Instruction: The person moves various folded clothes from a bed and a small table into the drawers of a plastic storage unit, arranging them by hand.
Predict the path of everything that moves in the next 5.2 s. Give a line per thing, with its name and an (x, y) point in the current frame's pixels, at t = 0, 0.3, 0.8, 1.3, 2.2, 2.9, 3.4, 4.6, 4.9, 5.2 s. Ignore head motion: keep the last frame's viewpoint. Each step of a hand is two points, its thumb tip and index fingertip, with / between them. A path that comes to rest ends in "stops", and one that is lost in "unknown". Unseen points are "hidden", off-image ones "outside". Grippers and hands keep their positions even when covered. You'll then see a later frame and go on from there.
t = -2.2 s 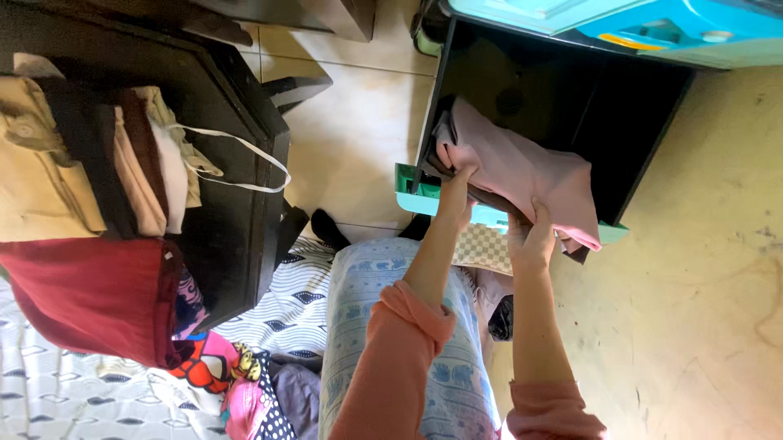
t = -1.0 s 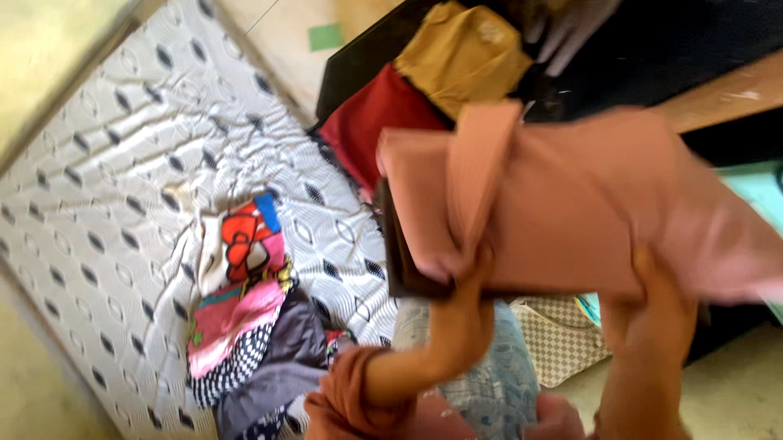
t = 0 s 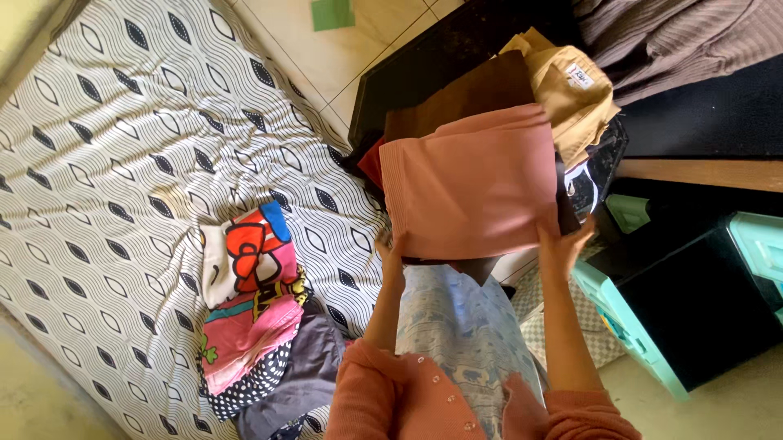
folded pink cloth: (471, 186) (491, 177) (530, 195) (530, 195) (494, 187) (586, 245) (687, 319) (713, 248) (719, 251) (744, 260)
folded brown cloth: (459, 100) (502, 135) stops
gray patterned cloth: (471, 268) (551, 268) stops
left hand: (402, 231)/(382, 226) (466, 220)/(445, 190) (544, 259)/(539, 224) (570, 284)/(567, 257) (505, 259)/(501, 250) (478, 215)/(504, 205) (524, 239)/(557, 236) (667, 230)/(654, 219) (677, 248)/(706, 229) (696, 263)/(708, 234)
right hand: (542, 220)/(576, 211) (513, 199)/(529, 171) (591, 306)/(601, 293) (629, 316)/(628, 308) (523, 196)/(532, 181) (644, 279)/(623, 264) (736, 370)/(712, 345) (716, 279)/(740, 284) (727, 288)/(741, 292) (760, 298)/(781, 298)

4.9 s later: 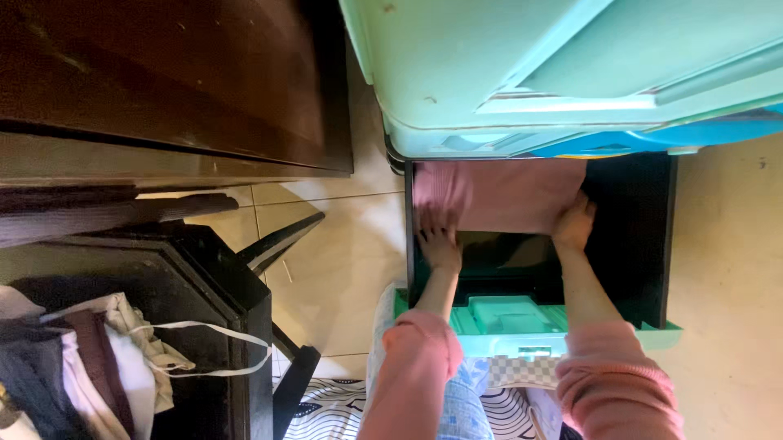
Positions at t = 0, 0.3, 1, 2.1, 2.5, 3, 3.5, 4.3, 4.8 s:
folded pink cloth: (499, 196) (513, 194) (496, 240) stops
left hand: (464, 238)/(455, 204) (482, 244)/(457, 212) outside/(280, 438) outside outside outside outside/(220, 431) outside outside
right hand: (561, 200)/(579, 185) (577, 200)/(594, 177) (300, 399)/(291, 376) (237, 410)/(238, 389) (168, 408)/(169, 392) (223, 386)/(234, 360) (180, 356)/(202, 342) outside outside

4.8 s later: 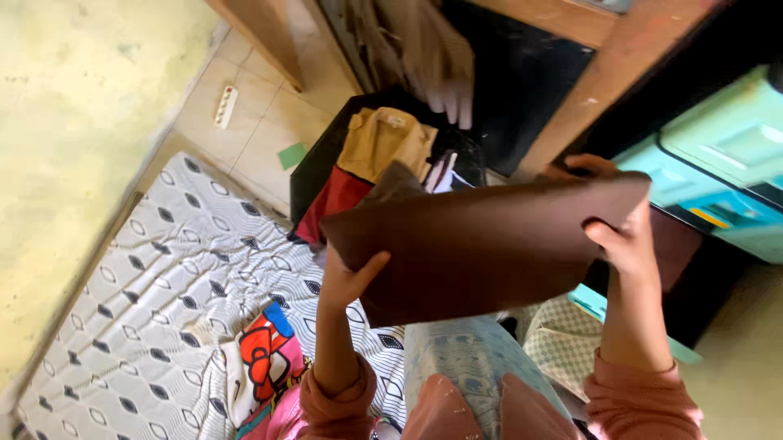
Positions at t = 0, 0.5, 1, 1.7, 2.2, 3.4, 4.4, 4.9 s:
folded brown cloth: (483, 251) (588, 316) (640, 258) (644, 218) stops
gray patterned cloth: (395, 183) (395, 183) (395, 183) (395, 183) (395, 183) (388, 228) (380, 240) (414, 239)
left hand: (387, 255)/(369, 228) (546, 269)/(526, 246) (598, 213)/(583, 211) (596, 236)/(591, 222) (537, 292)/(535, 288) (401, 283)/(375, 267) (282, 257)/(284, 249) (306, 267)/(293, 248)
right hand: (583, 226)/(593, 189) (642, 319)/(637, 312) (697, 279)/(703, 271) (636, 250)/(653, 232) (575, 279)/(584, 262) (444, 202)/(451, 188) (465, 134)/(465, 126) (505, 101)/(502, 103)

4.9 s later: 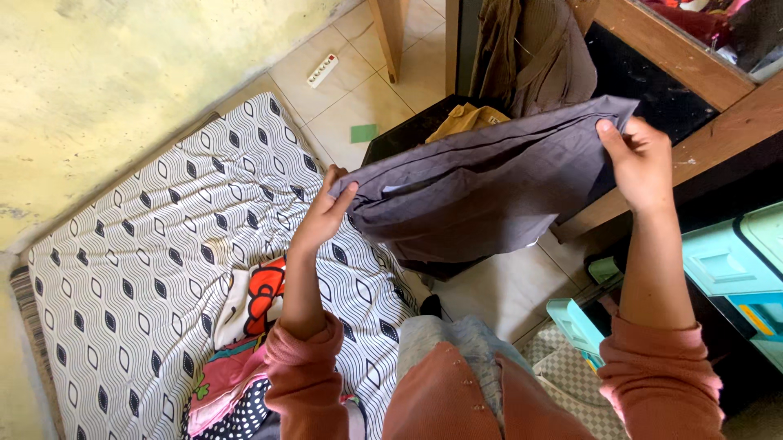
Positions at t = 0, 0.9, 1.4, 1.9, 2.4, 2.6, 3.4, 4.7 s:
gray patterned cloth: (477, 189) (446, 223) (397, 177) (404, 147) (393, 172) (388, 201) (391, 150) (401, 162)
left hand: (359, 186)/(352, 170) (302, 197)/(300, 193) (269, 149)/(277, 143) (320, 120)/(324, 121) (312, 256)/(315, 251) (298, 287)/(295, 287) (335, 196)/(343, 202) (382, 189)/(379, 177)
right hand: (601, 127)/(596, 129) (598, 131)/(599, 157) (555, 71)/(554, 92) (504, 55)/(501, 64) (585, 190)/(574, 193) (622, 228)/(596, 229) (515, 146)/(501, 158) (446, 159)/(453, 152)

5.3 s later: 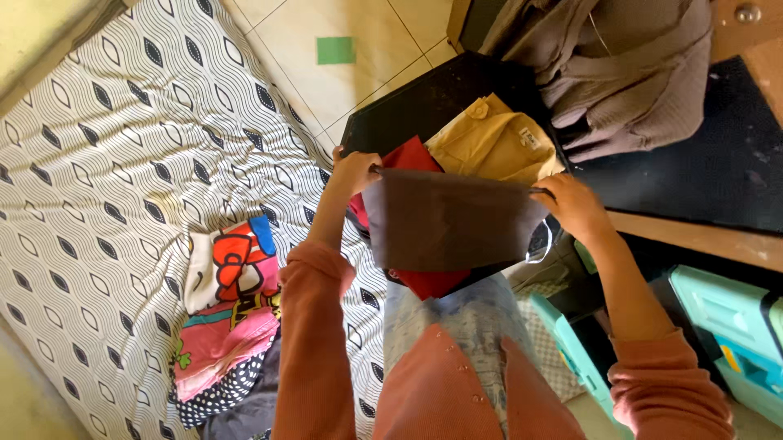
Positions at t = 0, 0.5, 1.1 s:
gray patterned cloth: (450, 220) (516, 273) (705, 400)
left hand: (379, 177)/(378, 170) (407, 235)/(408, 222) (610, 311)/(616, 302)
right hand: (532, 195)/(538, 184) (635, 303)/(639, 291) outside

